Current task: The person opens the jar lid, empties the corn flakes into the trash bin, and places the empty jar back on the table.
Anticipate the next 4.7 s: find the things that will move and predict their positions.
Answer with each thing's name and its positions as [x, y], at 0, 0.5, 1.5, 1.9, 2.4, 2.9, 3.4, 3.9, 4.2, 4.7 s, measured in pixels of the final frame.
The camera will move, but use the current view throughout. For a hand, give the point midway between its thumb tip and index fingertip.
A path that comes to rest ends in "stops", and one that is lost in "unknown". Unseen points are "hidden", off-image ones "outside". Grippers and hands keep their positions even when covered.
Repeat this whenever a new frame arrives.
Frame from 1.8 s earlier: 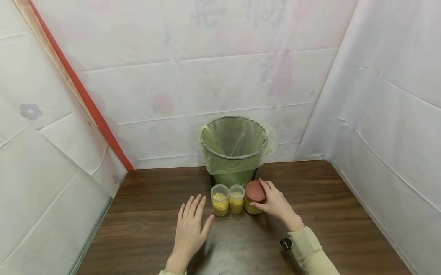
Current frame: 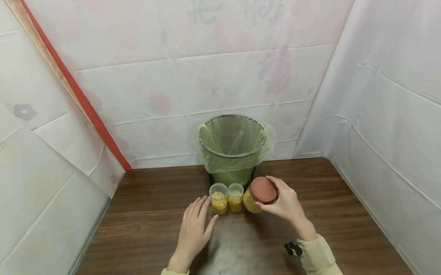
clear jar of corn flakes: [254, 201] [253, 199] [242, 204] [238, 209] [233, 213] stops
reddish-brown jar lid: [264, 189] [265, 188] [259, 193] [253, 197] [248, 201] stops
left hand: [207, 207] [211, 207] [225, 209] [229, 212] [227, 216] [227, 216] [227, 215] stops
right hand: [257, 191] [259, 190] [252, 195] [247, 199] [241, 204] [242, 204] [241, 198] [240, 192] [238, 189] [234, 193]

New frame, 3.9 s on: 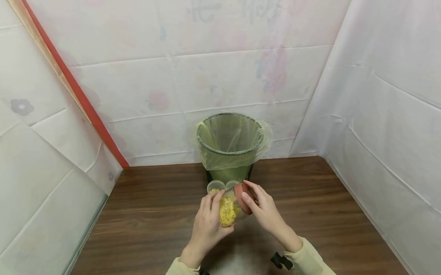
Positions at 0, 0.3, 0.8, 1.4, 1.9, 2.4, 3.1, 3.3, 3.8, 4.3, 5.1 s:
right hand: [237, 188] [235, 186] [232, 190] [235, 193] [235, 194] [234, 195] [233, 198] [233, 200] [230, 195] [232, 186] [232, 188]

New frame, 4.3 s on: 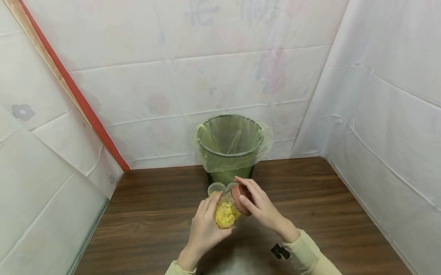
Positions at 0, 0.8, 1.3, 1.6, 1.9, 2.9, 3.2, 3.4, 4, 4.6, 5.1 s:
right hand: [232, 188] [233, 190] [232, 193] [232, 197] [233, 199] [232, 191] [233, 189] [234, 188] [232, 190] [234, 191] [237, 188]

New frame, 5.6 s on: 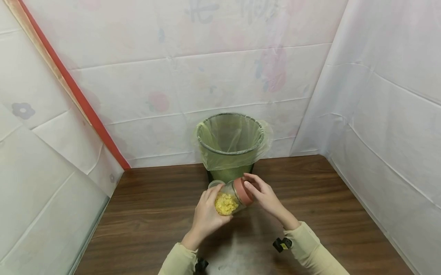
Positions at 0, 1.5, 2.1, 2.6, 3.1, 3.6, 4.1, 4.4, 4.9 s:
clear jar of corn flakes: [229, 199] [229, 198] [229, 196] [228, 193] [223, 192] [217, 192] [209, 192] [204, 192] [201, 191]
reddish-brown jar lid: [244, 190] [245, 189] [249, 185] [255, 182] [261, 181] [265, 182] [268, 181] [270, 180] [273, 181]
left hand: [222, 202] [223, 201] [222, 199] [220, 197] [215, 196] [209, 196] [202, 197] [198, 197] [195, 196]
right hand: [240, 179] [237, 185] [241, 182] [247, 180] [253, 178] [257, 179] [260, 178] [261, 177] [266, 178]

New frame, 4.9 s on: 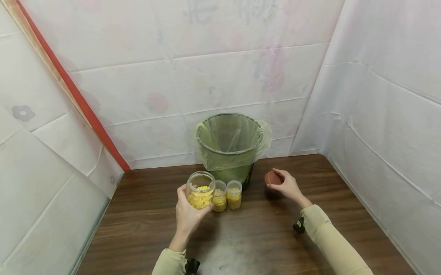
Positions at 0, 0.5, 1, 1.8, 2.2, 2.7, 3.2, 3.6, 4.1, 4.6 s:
clear jar of corn flakes: [201, 191] [199, 191] [197, 192] [190, 191] [188, 191] [187, 190] [189, 191] [190, 191] [190, 189] [187, 183]
reddish-brown jar lid: [273, 180] [277, 180] [280, 179] [283, 176] [283, 175] [282, 176] stops
left hand: [195, 196] [194, 197] [193, 198] [186, 197] [184, 196] [184, 196] [185, 197] [186, 196] [186, 194] [184, 187]
right hand: [265, 177] [270, 177] [274, 177] [277, 174] [277, 174] [277, 175] [276, 175] [279, 171] [283, 165] [278, 160]

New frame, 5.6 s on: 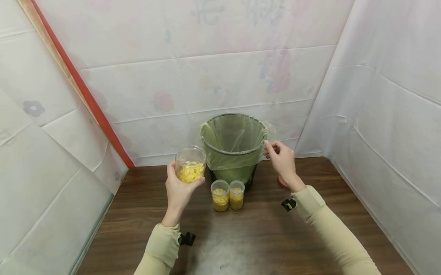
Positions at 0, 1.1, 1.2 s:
clear jar of corn flakes: [190, 166] [195, 150] [195, 150]
left hand: [186, 170] [189, 153] [188, 152]

